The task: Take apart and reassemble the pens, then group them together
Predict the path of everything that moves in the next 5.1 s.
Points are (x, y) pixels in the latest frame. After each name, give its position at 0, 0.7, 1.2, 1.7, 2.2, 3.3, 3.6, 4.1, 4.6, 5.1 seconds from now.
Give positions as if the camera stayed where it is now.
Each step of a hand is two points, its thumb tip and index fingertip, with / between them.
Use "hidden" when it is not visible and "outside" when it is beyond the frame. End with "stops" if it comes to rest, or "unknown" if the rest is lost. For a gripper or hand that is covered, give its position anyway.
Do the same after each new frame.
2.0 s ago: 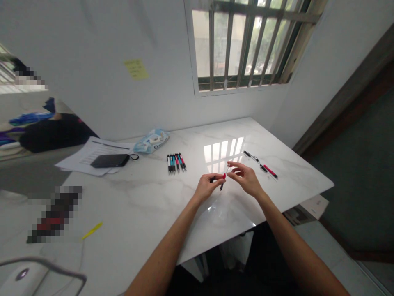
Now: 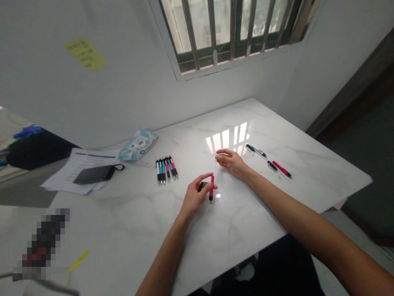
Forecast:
red pen barrel with black clicker: (212, 188) (213, 191) (215, 186) (205, 182) (196, 179) (193, 181) (193, 182) (197, 191) stops
black pen grip section: (201, 186) (202, 187) (206, 170) (216, 152) (222, 162) (217, 170) hidden hidden hidden (216, 162)
thin ink refill: (214, 169) (215, 167) (210, 165) (205, 163) (190, 162) (187, 163) (187, 162) (202, 170) stops
left hand: (213, 182)/(213, 174) (215, 183)/(206, 175) (217, 185)/(207, 177) (207, 179)/(203, 172) (196, 176)/(194, 173) (194, 177)/(191, 169) (193, 178)/(192, 169) (200, 182)/(202, 179) stops
right hand: (218, 158)/(217, 153) (210, 182)/(208, 176) (211, 167)/(208, 165) (222, 149)/(222, 147) (219, 164)/(216, 163) (211, 175)/(209, 171) (203, 167)/(203, 168) (208, 159)/(208, 160) (207, 163)/(208, 159) (205, 167)/(204, 162)

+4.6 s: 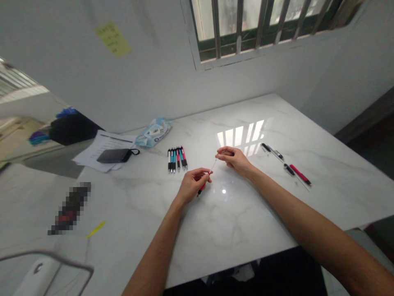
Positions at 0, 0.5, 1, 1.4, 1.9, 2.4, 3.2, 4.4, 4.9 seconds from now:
red pen barrel with black clicker: (204, 185) (204, 185) (203, 178) (193, 174) (193, 172) (195, 175) (199, 175) stops
black pen grip section: hidden (227, 156) (233, 156) (240, 146) (225, 147) (218, 154) (209, 168) stops
thin ink refill: (214, 164) (213, 165) (207, 157) (195, 153) (206, 160) (210, 162) hidden hidden hidden
left hand: (211, 176)/(213, 174) (211, 175)/(212, 174) (206, 170)/(205, 166) (196, 166)/(193, 161) (201, 170)/(202, 166) (203, 171)/(205, 168) (206, 173)/(205, 171) stops
right hand: (217, 157)/(219, 153) (215, 160)/(215, 155) (229, 148)/(228, 147) (234, 146)/(232, 143) (226, 150)/(226, 140) (221, 155)/(221, 147) (214, 167)/(213, 162) (215, 166)/(213, 165) (215, 164)/(216, 169)

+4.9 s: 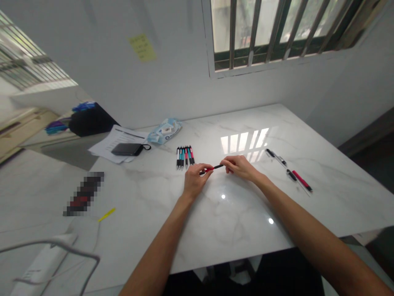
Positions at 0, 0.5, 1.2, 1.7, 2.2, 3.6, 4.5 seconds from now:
red pen barrel with black clicker: (208, 170) (209, 171) (211, 172) (211, 173) (213, 167) (191, 154) (191, 154)
black pen grip section: (218, 166) (219, 167) (221, 169) (221, 172) (226, 168) (194, 161) (194, 161)
left hand: (213, 171)/(213, 169) (215, 171)/(214, 170) (218, 173)/(217, 172) (217, 174)/(217, 173) (192, 161)/(194, 158) (185, 164)/(188, 159) (196, 166)/(200, 162)
right hand: (222, 163)/(222, 168) (222, 166)/(225, 170) (221, 166)/(226, 172) (220, 170)/(225, 172) (223, 168)/(226, 168) (215, 167)/(206, 161) (276, 155)/(262, 140)

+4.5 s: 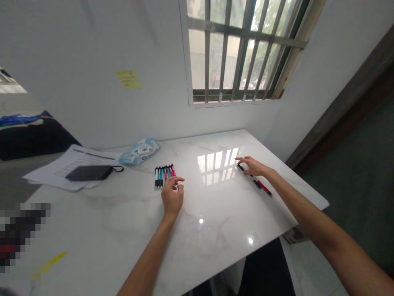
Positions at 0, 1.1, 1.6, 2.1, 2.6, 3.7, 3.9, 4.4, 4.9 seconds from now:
white pen barrel with black clicker: (249, 175) (249, 175) (249, 175) (249, 175) (249, 175) (249, 175) (249, 175) (232, 180) (211, 186)
black pen grip section: (241, 168) (191, 183) (190, 186) (192, 188) (194, 188) (190, 185) (191, 182) (188, 181) (192, 183)
left hand: (179, 186)/(184, 181) (196, 185)/(194, 183) (193, 187)/(193, 185) (196, 189)/(196, 187) (197, 190)/(198, 188) (197, 187)/(195, 184) (194, 185)/(194, 180) (193, 184)/(192, 179) (197, 186)/(196, 182)
right hand: (247, 171)/(236, 159) (239, 163)/(236, 161) (202, 181)/(202, 176) (200, 186)/(200, 181) (201, 185)/(200, 183) (199, 187)/(200, 194) (203, 187)/(203, 188) (248, 171)/(247, 168) (212, 184)/(211, 180)

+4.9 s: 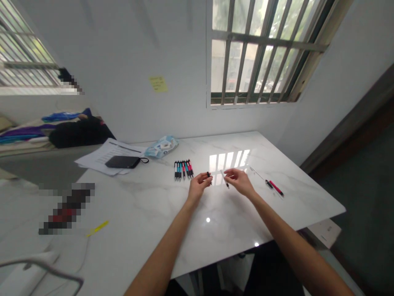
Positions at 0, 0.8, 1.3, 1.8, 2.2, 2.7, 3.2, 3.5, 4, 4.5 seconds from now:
white pen barrel with black clicker: (225, 178) (215, 184) (214, 185) (215, 186) (215, 186) (214, 187) (214, 185) (214, 185) (214, 184) (214, 189)
thin ink refill: (255, 172) (255, 172) (255, 172) (255, 172) (255, 172) (255, 169) (229, 159) (221, 164) (215, 170) (215, 172)
right hand: (226, 177)/(225, 174) (256, 172)/(257, 171) (231, 169)/(227, 169) (218, 177)/(216, 177) (219, 178)/(217, 176) (259, 171)/(259, 171) (227, 163)/(228, 162) (219, 169)/(222, 167) (235, 169)/(235, 165) (231, 164)/(229, 162)

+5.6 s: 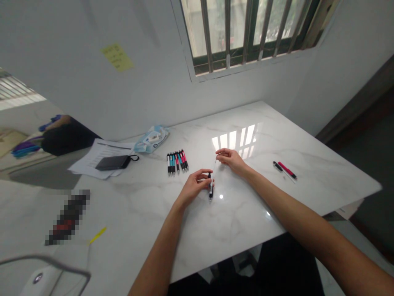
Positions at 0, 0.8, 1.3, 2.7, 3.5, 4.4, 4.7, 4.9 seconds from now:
white pen barrel with black clicker: (212, 188) (212, 186) (198, 174) (199, 175) (201, 176) (203, 176) stops
black pen grip section: (209, 177) (209, 170) (222, 149) (209, 168) (210, 171) (212, 171) stops
thin ink refill: (215, 169) (203, 162) (196, 158) hidden hidden hidden hidden hidden
left hand: (214, 180)/(213, 173) (214, 178)/(208, 164) (199, 169)/(197, 163) (204, 174)/(205, 172) (206, 176)/(207, 174) (207, 176)/(208, 170) (208, 177)/(208, 174) (208, 179)/(209, 175)
right hand: (216, 158)/(216, 154) (211, 167)/(210, 165) (221, 151)/(218, 148) (210, 170)/(211, 166) (213, 170)/(215, 172) (213, 169)/(218, 170) (213, 171)/(220, 173) (214, 176)/(217, 175)

